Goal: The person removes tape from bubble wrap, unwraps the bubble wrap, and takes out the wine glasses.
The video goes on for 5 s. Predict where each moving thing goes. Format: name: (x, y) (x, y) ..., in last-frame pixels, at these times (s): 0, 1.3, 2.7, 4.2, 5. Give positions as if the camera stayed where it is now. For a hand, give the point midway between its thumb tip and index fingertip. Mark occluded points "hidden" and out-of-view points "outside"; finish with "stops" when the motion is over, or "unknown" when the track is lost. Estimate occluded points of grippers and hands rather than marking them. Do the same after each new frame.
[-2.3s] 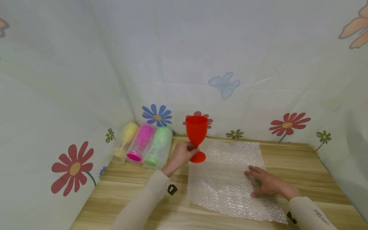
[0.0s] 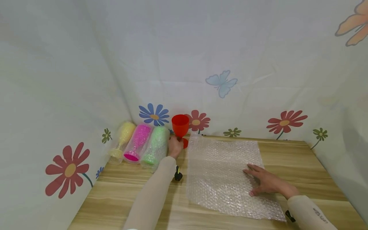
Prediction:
left hand: (178, 139) (183, 147) (158, 146) (158, 150) (155, 147)

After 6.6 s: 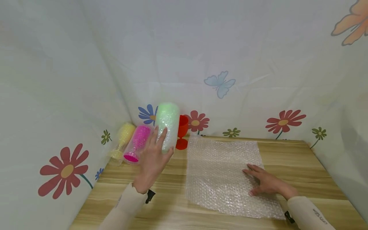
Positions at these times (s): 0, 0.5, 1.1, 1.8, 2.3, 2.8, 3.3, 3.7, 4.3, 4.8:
green plastic wine glass: (166, 126) (189, 128) (206, 138) (211, 152) (212, 157) (216, 162) (217, 163) stops
bubble wrap sheet: (166, 128) (189, 131) (206, 140) (211, 154) (212, 160) (217, 166) (218, 167) stops
left hand: (167, 138) (188, 140) (205, 151) (209, 160) (213, 164) (219, 168) (213, 168) (214, 169) stops

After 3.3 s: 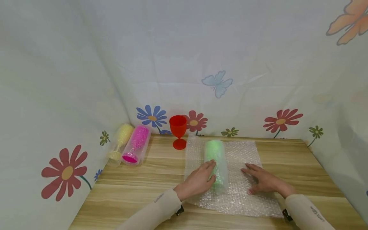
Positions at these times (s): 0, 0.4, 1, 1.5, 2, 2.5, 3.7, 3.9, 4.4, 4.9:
right hand: (239, 178) (238, 179) (225, 165) (226, 161) (218, 159) (217, 160) (219, 161) (219, 161) (220, 160) (226, 156)

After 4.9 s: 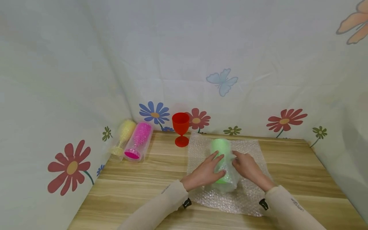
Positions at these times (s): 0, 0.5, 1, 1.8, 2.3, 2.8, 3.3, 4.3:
right hand: (228, 154) (228, 156) (233, 155) (225, 144) (220, 143) (226, 142) (227, 141) (224, 139)

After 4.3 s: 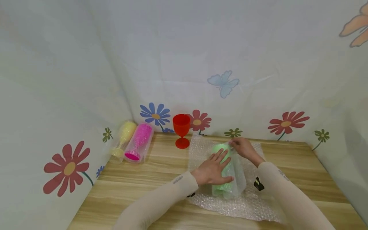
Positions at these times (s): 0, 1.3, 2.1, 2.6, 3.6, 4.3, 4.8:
right hand: (225, 141) (231, 143) (229, 165) (229, 166) (229, 166) (227, 167) (227, 168)

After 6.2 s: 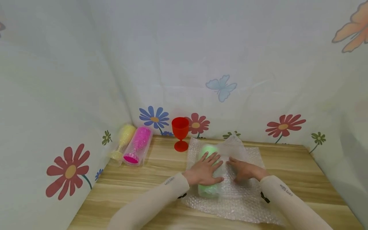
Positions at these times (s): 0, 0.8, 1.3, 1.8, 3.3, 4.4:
green plastic wine glass: (209, 169) (204, 168) (203, 168) (199, 167) hidden (187, 165)
bubble wrap sheet: (225, 169) (222, 169) (222, 168) (220, 168) hidden (214, 169)
left hand: (218, 168) (212, 164) (221, 166) (209, 165) unknown

